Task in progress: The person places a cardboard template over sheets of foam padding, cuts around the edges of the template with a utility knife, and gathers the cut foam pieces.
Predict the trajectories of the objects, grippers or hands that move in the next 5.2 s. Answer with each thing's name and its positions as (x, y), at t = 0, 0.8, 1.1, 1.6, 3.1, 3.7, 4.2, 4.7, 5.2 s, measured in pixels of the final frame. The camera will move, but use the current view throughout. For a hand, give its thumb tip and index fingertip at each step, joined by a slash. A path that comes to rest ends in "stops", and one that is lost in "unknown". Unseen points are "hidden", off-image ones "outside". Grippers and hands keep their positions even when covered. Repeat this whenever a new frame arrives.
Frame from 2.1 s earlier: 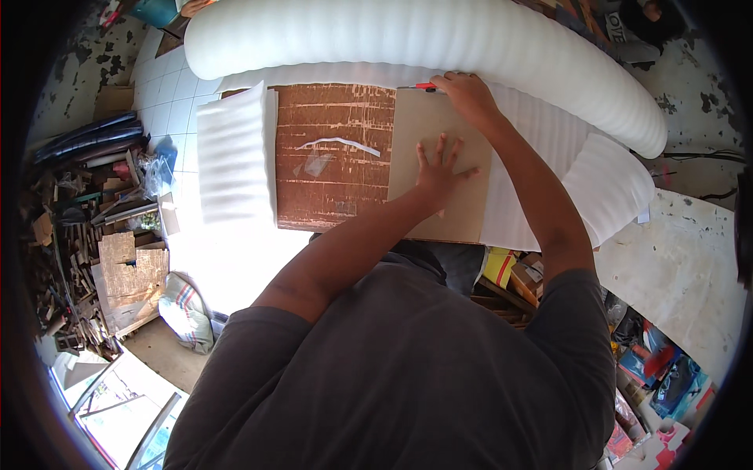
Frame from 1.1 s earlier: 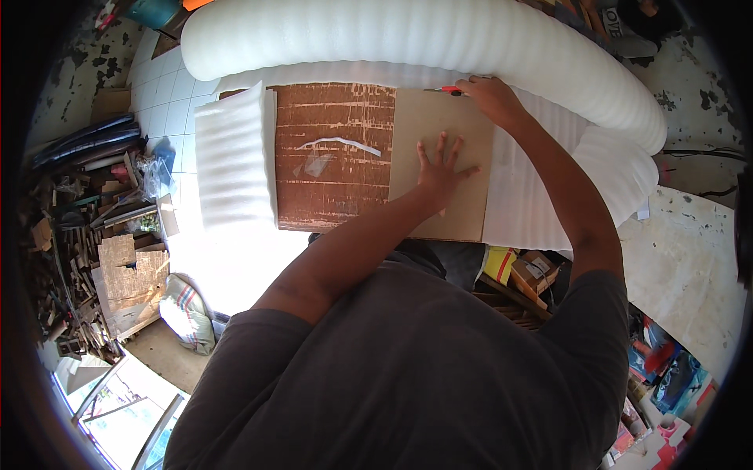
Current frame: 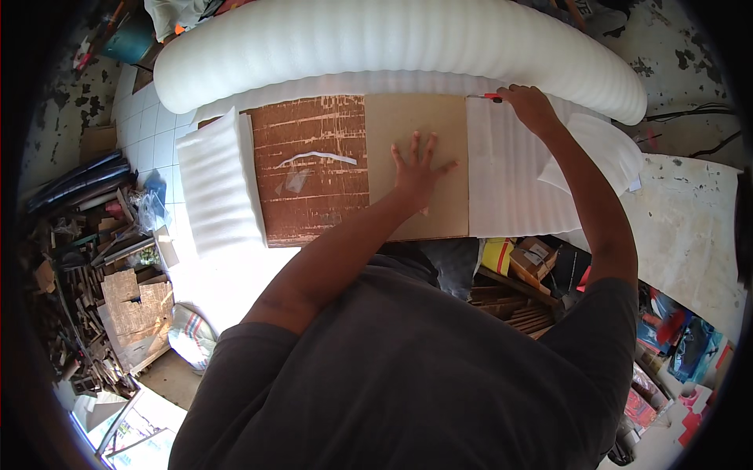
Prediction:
red utility knife: (493, 96) (391, 89) (388, 88) (388, 88) (482, 94) (502, 133) (504, 153) stops
brown cardboard template: (418, 167) (418, 167) (418, 167) (418, 167) (418, 167) (418, 167) (418, 167) (415, 165) (400, 168)
left hand: (420, 214)/(457, 163) (421, 214)/(457, 165) (422, 215)/(456, 165) (422, 214)/(456, 165) (418, 214)/(455, 165) (418, 213)/(454, 164) (411, 192)/(416, 160) (377, 173)/(368, 168) (360, 173)/(363, 167)
right hand: (516, 98)/(506, 96) (416, 91)/(407, 87) (410, 87)/(402, 85) (411, 86)/(401, 83) (501, 95)/(495, 93) (498, 142)/(495, 137) (498, 163)/(498, 157) stops

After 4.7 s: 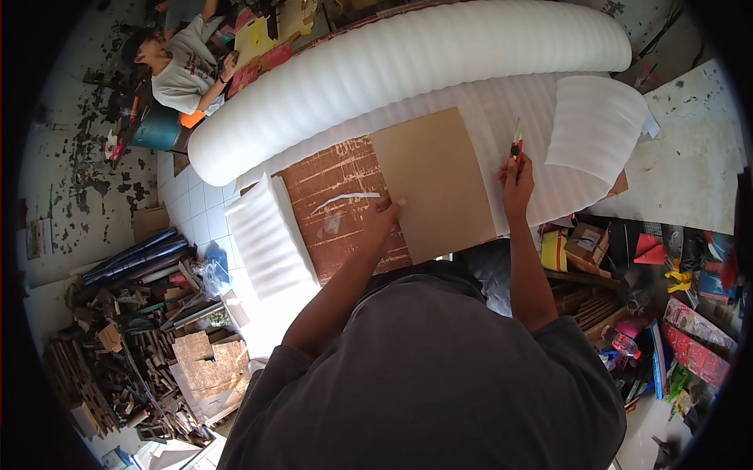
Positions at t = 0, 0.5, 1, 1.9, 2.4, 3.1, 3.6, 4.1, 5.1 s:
red utility knife: (515, 148) (512, 147) (510, 146) (471, 166) (492, 155) (551, 157) (556, 153) (581, 135) (561, 152)
brown cardboard template: (433, 183) (418, 190) (392, 186) (409, 194) (424, 173) (490, 152) (494, 151) (526, 157) (513, 159)
rectangular white foam piece: hidden hidden hidden hidden (374, 173) (262, 226) (268, 243) (259, 244) (259, 244)
left hand: (403, 201)/(396, 199) (386, 204)/(389, 198) (345, 206)/(349, 197) (355, 212)/(376, 207) (388, 222)/(391, 213) (243, 255)/(240, 242) (245, 271)/(240, 260) (228, 262)/(215, 258) (467, 190)/(470, 158)
right hand: (511, 159)/(513, 152) (510, 158)/(511, 152) (508, 155)/(510, 147) (456, 183)/(459, 173) (478, 174)/(475, 164) (537, 165)/(530, 156) (543, 164)/(536, 156) (573, 151)/(573, 153) (553, 154)/(558, 143)

